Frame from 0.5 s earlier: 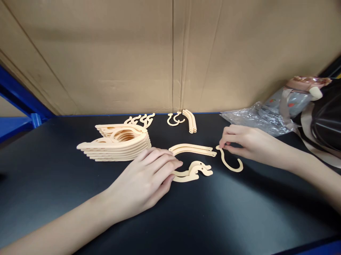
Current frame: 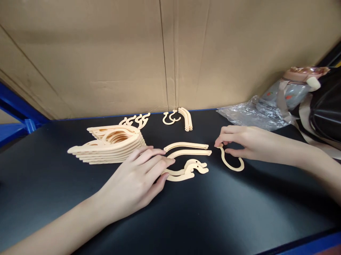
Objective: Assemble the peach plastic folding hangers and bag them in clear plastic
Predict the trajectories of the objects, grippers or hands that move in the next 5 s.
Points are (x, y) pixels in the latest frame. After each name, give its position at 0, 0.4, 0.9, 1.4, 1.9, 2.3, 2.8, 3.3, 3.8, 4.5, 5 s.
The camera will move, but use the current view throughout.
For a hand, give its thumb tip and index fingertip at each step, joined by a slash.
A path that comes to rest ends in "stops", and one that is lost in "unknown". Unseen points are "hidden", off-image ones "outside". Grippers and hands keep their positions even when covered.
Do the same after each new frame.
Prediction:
peach plastic hanger hook: (229, 165) (219, 159) (222, 139) (217, 132) (211, 141) (201, 140) (190, 141) (192, 140) (189, 140) (189, 139) (191, 141)
peach curved hanger arm: (188, 152) (187, 154) (193, 166) (200, 169) (151, 207) (143, 202) (162, 172) (163, 179) (162, 181) (152, 168) (157, 168)
peach notched hanger end piece: (185, 167) (185, 167) (188, 173) (186, 190) stops
peach notched hanger end piece: (188, 174) (188, 174) (188, 181) (175, 202) stops
left hand: (166, 170)/(174, 163) (166, 163)/(166, 161) (168, 164)/(168, 167) (188, 140)/(189, 144) (169, 149)/(172, 156) (168, 152)/(170, 157) (174, 174)/(171, 170) (171, 178)/(166, 171) (169, 179)/(149, 198) (170, 173)/(171, 175) (173, 174)/(179, 173)
right hand: (227, 149)/(219, 150) (230, 149)/(233, 155) (225, 160)/(234, 162) (213, 153)/(213, 155) (208, 158)/(204, 162) (194, 157)/(195, 154) (185, 160)/(179, 142) (188, 157)/(183, 129) (186, 160)/(184, 160) (186, 163)/(184, 157) (189, 161)/(187, 153)

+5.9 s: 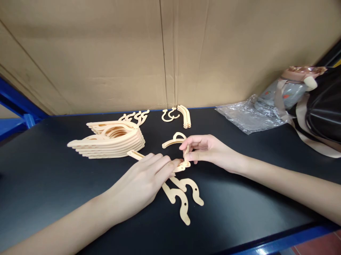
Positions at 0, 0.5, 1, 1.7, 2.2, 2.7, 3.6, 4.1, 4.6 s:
peach plastic hanger hook: (185, 140) (187, 134) (187, 134) (189, 138) (192, 139) (190, 140) (189, 140) (190, 140) (191, 138)
peach curved hanger arm: (157, 164) (151, 167) (152, 167) (149, 163) (154, 163) stops
left hand: (166, 169)/(180, 165) (162, 170)/(181, 157) (157, 171)/(180, 157) (169, 164)/(174, 156) (171, 168)/(178, 163) (173, 168)/(178, 167) (172, 166)/(177, 164) (171, 167)/(176, 164) (165, 165)/(175, 163)
right hand: (184, 160)/(180, 152) (184, 155)/(184, 149) (183, 156)/(186, 152) (182, 161)/(186, 152) (186, 153)/(187, 144) (185, 156)/(184, 145) (185, 157)/(186, 148) (183, 157)/(190, 151) (183, 157)/(189, 150)

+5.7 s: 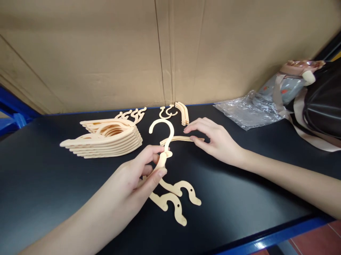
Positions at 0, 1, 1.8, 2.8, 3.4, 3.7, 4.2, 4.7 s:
peach plastic hanger hook: hidden (162, 135) (166, 138) (171, 133) (174, 135) (181, 131) (184, 138) (183, 148)
peach curved hanger arm: hidden (138, 184) (141, 190) (152, 176) (143, 181) (170, 169) (181, 161) (184, 161)
peach curved hanger arm: (182, 138) (182, 156) (182, 165) (186, 163) (183, 136) (187, 127) (184, 129) (181, 141)
right hand: (193, 139)/(186, 137) (182, 162)/(184, 158) (181, 170)/(189, 162) (181, 166)/(198, 164) (182, 166)/(176, 154) (191, 144)/(194, 148) (200, 143)/(190, 142) (199, 146)/(180, 141)

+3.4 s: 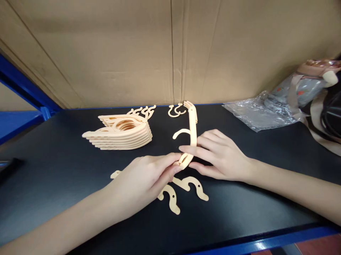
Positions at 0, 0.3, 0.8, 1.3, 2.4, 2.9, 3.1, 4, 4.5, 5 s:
peach plastic hanger hook: (184, 132) (191, 128) (193, 135) (192, 144) (192, 145) (193, 145) (194, 144) (193, 147) stops
peach curved hanger arm: (155, 172) (179, 164) (189, 157) (192, 157) (190, 162) (194, 159) (193, 159) (192, 160) (196, 166) (194, 160)
peach curved hanger arm: (193, 133) (196, 125) (194, 127) (190, 138) (187, 142) (188, 142) (188, 141) (184, 144) (184, 147) (183, 145)
peach notched hanger end piece: (185, 183) (185, 183) (185, 183) (185, 183) (190, 183) (173, 159) (165, 157) (167, 161) (174, 169) (169, 163)
left hand: (179, 166)/(181, 169) (177, 166)/(182, 155) (173, 158)/(181, 154) (174, 159)/(178, 157) (190, 192)/(197, 188) (177, 163)/(178, 161) (177, 160)/(160, 166) (180, 164)/(162, 172) (189, 174)/(166, 175) (178, 168)/(161, 174)
right hand: (191, 162)/(185, 150) (199, 141)/(202, 145) (208, 141)/(199, 140) (207, 144)/(189, 138) (190, 163)/(181, 156) (193, 167)/(189, 164) (195, 167)/(190, 163) (195, 168)/(192, 164) (192, 162)/(195, 162) (191, 174)/(194, 167)

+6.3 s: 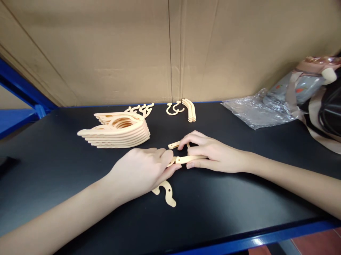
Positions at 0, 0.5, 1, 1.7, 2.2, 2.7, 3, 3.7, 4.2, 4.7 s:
peach plastic hanger hook: (189, 146) (189, 146) (188, 146) (188, 146) (189, 146) (189, 146) (189, 147) (189, 144) (189, 141) (186, 137)
peach curved hanger arm: (191, 159) (191, 159) (190, 159) (191, 159) (191, 159) (192, 159) (192, 161) (195, 162) (195, 166) (191, 168)
peach curved hanger arm: (178, 145) (179, 144) (178, 144) (178, 144) (179, 144) (179, 144) (179, 145) (179, 144) (187, 132) (188, 131)
peach notched hanger end piece: (169, 163) (168, 161) (166, 161) (170, 162) (170, 162) (171, 164) (171, 167) (174, 169) (179, 153) (182, 158)
left hand: (179, 163)/(161, 168) (179, 165)/(162, 169) (175, 164)/(160, 170) (179, 164)/(161, 172) (181, 169)/(159, 171) (178, 166)/(161, 169) (178, 168)/(162, 170) (176, 170)/(164, 174) (160, 163)/(172, 168) (168, 166)/(175, 175)
right hand: (187, 169)/(191, 168) (187, 170)/(190, 169) (187, 171)/(195, 169) (187, 170)/(195, 167) (188, 170)/(194, 169) (187, 170)/(195, 169) (188, 171)/(194, 171) (190, 173)/(194, 164) (195, 133)/(188, 143) (193, 134)/(185, 138)

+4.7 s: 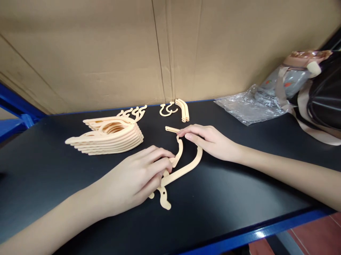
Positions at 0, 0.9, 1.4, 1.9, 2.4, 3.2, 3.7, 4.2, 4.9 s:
peach plastic hanger hook: (179, 139) (176, 141) (172, 151) (170, 155) (173, 155) (171, 152) hidden hidden hidden
peach curved hanger arm: (185, 170) (175, 163) (160, 149) (164, 144) (163, 142) (168, 137) (166, 138) (169, 141) (171, 145)
peach curved hanger arm: (180, 132) (183, 139) (176, 159) (174, 165) (178, 167) (174, 168) (178, 167) (180, 164) (180, 158)
peach notched hanger end piece: (175, 160) (171, 149) (169, 143) (172, 144) (171, 142) (175, 140) hidden hidden (183, 145)
peach notched hanger end piece: (155, 191) (155, 191) (155, 191) (155, 191) (167, 197) (226, 153) (233, 158) (227, 160) (220, 160)
left hand: (162, 170)/(169, 178) (161, 157)/(162, 163) (166, 161)/(170, 158) (163, 160)/(169, 153) (159, 156)/(171, 150) (160, 153)/(174, 147) (188, 172)/(187, 160) (186, 168)/(178, 168) (185, 161)/(181, 162)
right hand: (185, 135)/(178, 139) (188, 133)/(186, 140) (184, 175)/(175, 168) (181, 169)/(177, 161) (188, 202)/(195, 205) (216, 146)/(217, 145) (222, 164)/(228, 161) (221, 166)/(224, 168) (217, 160)/(219, 165)

